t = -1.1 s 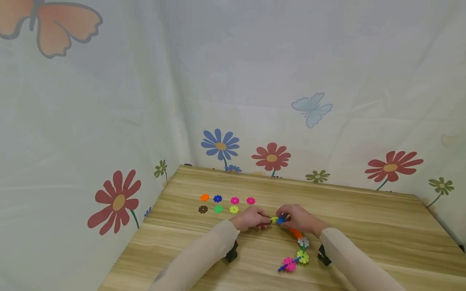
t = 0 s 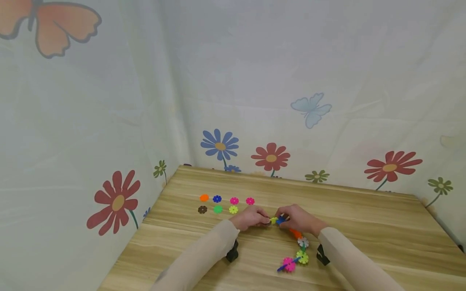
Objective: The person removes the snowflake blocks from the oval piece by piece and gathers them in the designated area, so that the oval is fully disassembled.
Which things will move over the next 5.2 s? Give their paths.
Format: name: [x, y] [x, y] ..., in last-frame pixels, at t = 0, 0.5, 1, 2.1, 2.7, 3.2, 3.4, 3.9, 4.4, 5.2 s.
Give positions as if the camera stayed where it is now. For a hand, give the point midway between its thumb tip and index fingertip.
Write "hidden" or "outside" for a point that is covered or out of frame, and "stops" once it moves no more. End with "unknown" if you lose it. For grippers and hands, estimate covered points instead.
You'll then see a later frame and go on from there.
brown snowflake block: [269, 221] [265, 221] [249, 217] [203, 221] [196, 220] stops
left hand: [264, 218] [261, 217] [245, 214] [200, 216] [194, 216] [193, 212] [198, 207] [240, 216] [260, 223] [262, 223]

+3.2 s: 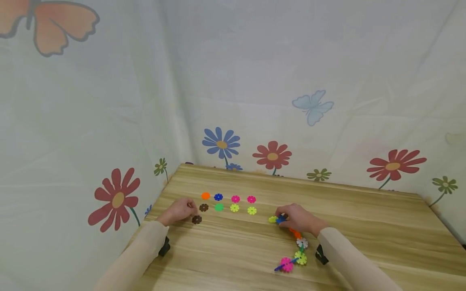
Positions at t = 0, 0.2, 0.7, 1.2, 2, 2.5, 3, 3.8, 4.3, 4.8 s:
yellow-green snowflake block: [272, 219] [273, 219] [273, 220] [271, 221] [270, 221] [271, 221] [272, 220] [272, 220] [271, 221] [259, 221]
left hand: [194, 210] [199, 205] [241, 214] [261, 221] [263, 221] [265, 221] [268, 221] [267, 219] [265, 220] [255, 219]

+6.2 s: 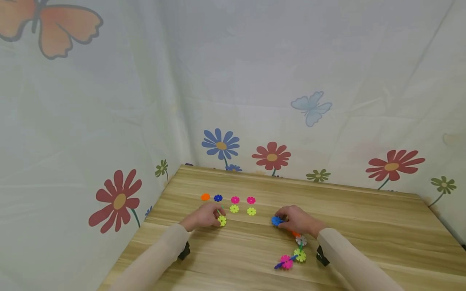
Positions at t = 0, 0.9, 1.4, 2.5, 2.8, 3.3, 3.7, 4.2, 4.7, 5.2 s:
light blue snowflake block: [276, 221] [276, 220] [276, 220] [275, 222] [274, 223] [273, 223] [272, 222] [269, 223] stops
left hand: [219, 219] [211, 219] [213, 215] [261, 223] [265, 222] [264, 223] [262, 223] [260, 224] [265, 222] [265, 221]

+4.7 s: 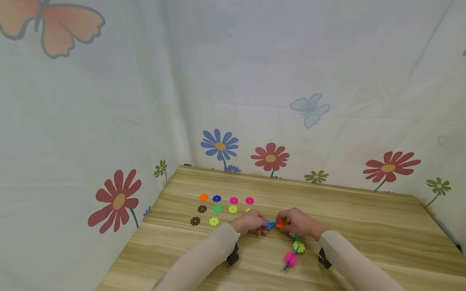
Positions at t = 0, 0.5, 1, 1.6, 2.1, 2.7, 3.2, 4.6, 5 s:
light blue snowflake block: [267, 226] [266, 226] [266, 225] [266, 226] [265, 226] [253, 220] [239, 213] [233, 224] [232, 222]
left hand: [263, 223] [264, 221] [262, 221] [263, 222] [261, 221] [250, 218] [237, 211] [230, 223] [230, 221]

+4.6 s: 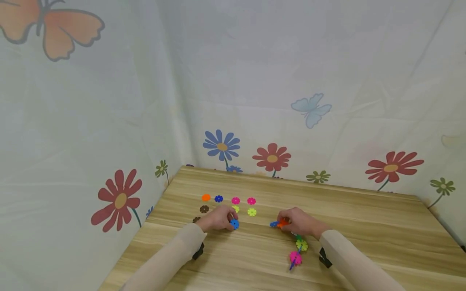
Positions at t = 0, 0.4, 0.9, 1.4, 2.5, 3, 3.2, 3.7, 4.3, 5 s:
light blue snowflake block: [274, 225] [274, 225] [274, 224] [273, 225] [274, 222] [274, 223] [274, 222] [274, 223] [268, 221] [253, 217]
left hand: [231, 223] [231, 221] [236, 216] [258, 221] [267, 223] [270, 223] [270, 222] [269, 222] [264, 220] [250, 215]

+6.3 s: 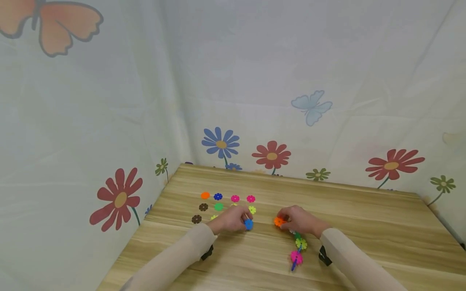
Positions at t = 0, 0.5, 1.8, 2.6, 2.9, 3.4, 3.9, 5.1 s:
left hand: [245, 223] [247, 224] [249, 217] [268, 225] stops

